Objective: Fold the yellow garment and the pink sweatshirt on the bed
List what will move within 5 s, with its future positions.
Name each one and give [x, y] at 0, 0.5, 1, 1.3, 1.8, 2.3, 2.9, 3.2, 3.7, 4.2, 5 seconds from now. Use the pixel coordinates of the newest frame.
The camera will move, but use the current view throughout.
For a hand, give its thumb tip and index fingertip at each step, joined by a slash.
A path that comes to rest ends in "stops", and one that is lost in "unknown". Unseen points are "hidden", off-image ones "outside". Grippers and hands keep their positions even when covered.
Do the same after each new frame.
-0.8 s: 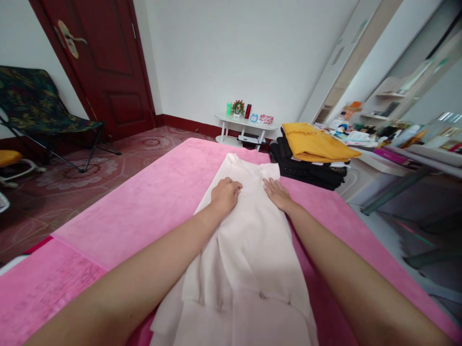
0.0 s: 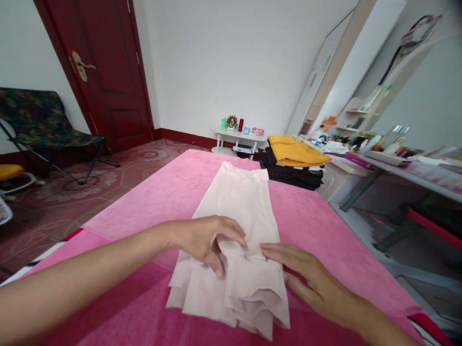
pale pink sweatshirt: [237, 231] [235, 233] [235, 229] [235, 228] [236, 229] [247, 181] [247, 194] [247, 192] [243, 191] stops
left hand: [227, 276]/[253, 256] [190, 232]/[217, 237] [201, 235]/[212, 238] [192, 239]/[207, 241] [203, 241]/[211, 244] [223, 164]/[223, 166] [252, 188]/[248, 181] [248, 189]/[246, 183] [250, 210]/[249, 196] [248, 201]/[242, 193] [247, 199]/[240, 192]
right hand: [284, 273]/[264, 256] [284, 269]/[261, 252] [263, 251]/[251, 243] [262, 253]/[251, 242] [266, 250]/[257, 244] [275, 173]/[274, 172] [260, 187]/[256, 182] [264, 193]/[261, 188] [273, 212]/[278, 211] [278, 212]/[276, 208] [280, 207]/[282, 209]

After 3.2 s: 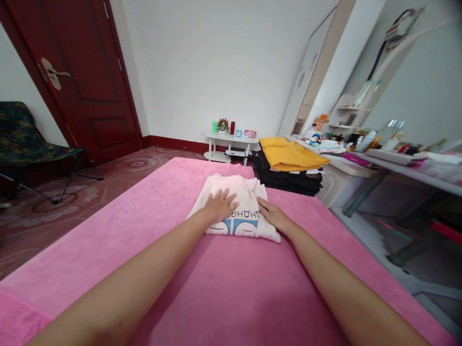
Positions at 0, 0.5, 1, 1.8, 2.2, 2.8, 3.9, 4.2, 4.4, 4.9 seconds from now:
pale pink sweatshirt: [237, 207] [231, 210] [229, 208] [229, 208] [230, 206] [230, 214] [233, 210] [234, 206] [237, 205] [245, 140]
left hand: [238, 204]/[235, 196] [240, 235]/[238, 214] [236, 223]/[230, 210] [235, 220]/[228, 210] [234, 220]/[228, 211] [238, 236]/[254, 228] [231, 199]/[226, 187] [225, 187]/[215, 178] [220, 187]/[209, 179] [209, 140]/[198, 123]
right hand: [257, 207]/[254, 200] [268, 236]/[275, 233] [275, 235]/[272, 231] [277, 229]/[279, 231] [283, 229]/[283, 228] [284, 230]/[283, 224] [239, 201]/[237, 191] [246, 191]/[250, 183] [250, 191]/[264, 186] [277, 150]/[284, 140]

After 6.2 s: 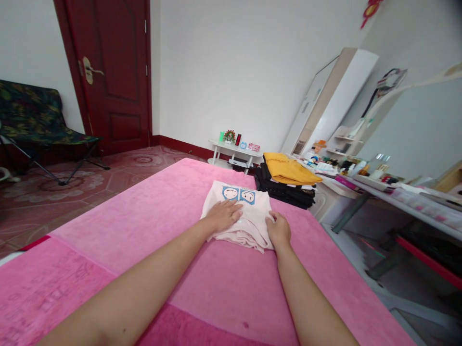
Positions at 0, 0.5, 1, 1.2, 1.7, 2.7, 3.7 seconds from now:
pale pink sweatshirt: [240, 214] [241, 215] [241, 214] [241, 214] [238, 215] [252, 213] [308, 226]
right hand: [269, 218]/[270, 212] [270, 220]/[261, 211] [269, 220]/[267, 214] [272, 218]/[270, 221] [268, 212]/[277, 215] [250, 215]/[252, 208] [311, 216]/[318, 220]

